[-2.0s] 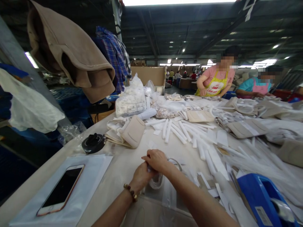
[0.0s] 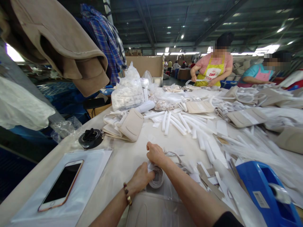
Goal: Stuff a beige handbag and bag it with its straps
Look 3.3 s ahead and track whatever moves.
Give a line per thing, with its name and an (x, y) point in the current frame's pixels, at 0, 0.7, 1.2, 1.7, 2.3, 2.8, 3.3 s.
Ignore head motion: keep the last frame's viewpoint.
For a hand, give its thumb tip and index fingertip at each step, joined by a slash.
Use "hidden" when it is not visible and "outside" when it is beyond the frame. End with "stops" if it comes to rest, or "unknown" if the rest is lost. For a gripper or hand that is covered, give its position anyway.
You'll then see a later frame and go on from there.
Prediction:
coiled beige strap: hidden (187, 180) (190, 182) (195, 177) (192, 177) (195, 180) (194, 180)
left hand: (152, 173)/(152, 171) (152, 170)/(149, 169) (187, 184)/(181, 166) (195, 175)/(188, 165) (196, 179)/(190, 169) (203, 201)/(201, 181) (198, 202)/(203, 184)
right hand: (145, 152)/(147, 149) (167, 144)/(168, 145) (188, 161)/(191, 166) (188, 161)/(192, 171) (183, 158)/(188, 167) (184, 158)/(191, 168) (182, 160)/(191, 168)

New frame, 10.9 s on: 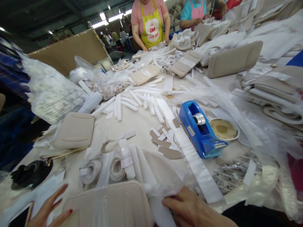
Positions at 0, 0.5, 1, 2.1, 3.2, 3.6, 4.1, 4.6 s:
beige handbag: (108, 207) (112, 205) hidden outside (93, 210) (95, 206) (94, 206) (93, 202)
white foam stuffing piece: (159, 205) (155, 213) (159, 216) (140, 221) (139, 206) (137, 202) (137, 195) (137, 190)
right hand: (175, 211)/(164, 208) (161, 209)/(161, 215) (163, 210)/(156, 211) (146, 214)/(143, 222) (146, 207)/(138, 206) (138, 211)/(136, 212) (140, 202)/(136, 200) (138, 200)/(135, 201)

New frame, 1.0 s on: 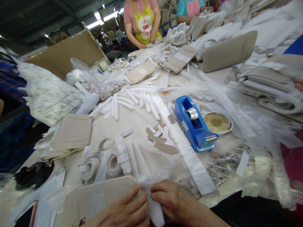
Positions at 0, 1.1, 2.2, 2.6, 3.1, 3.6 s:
beige handbag: hidden outside (90, 203) (93, 200) (92, 200) (91, 196)
white foam stuffing piece: (155, 208) (135, 212) (137, 200) (134, 195) (135, 189) (134, 184)
right hand: (159, 202)/(153, 203) (142, 206)/(139, 213) (144, 201)/(136, 199) (135, 203)/(133, 205) (138, 195)/(134, 194) (135, 194)/(132, 195)

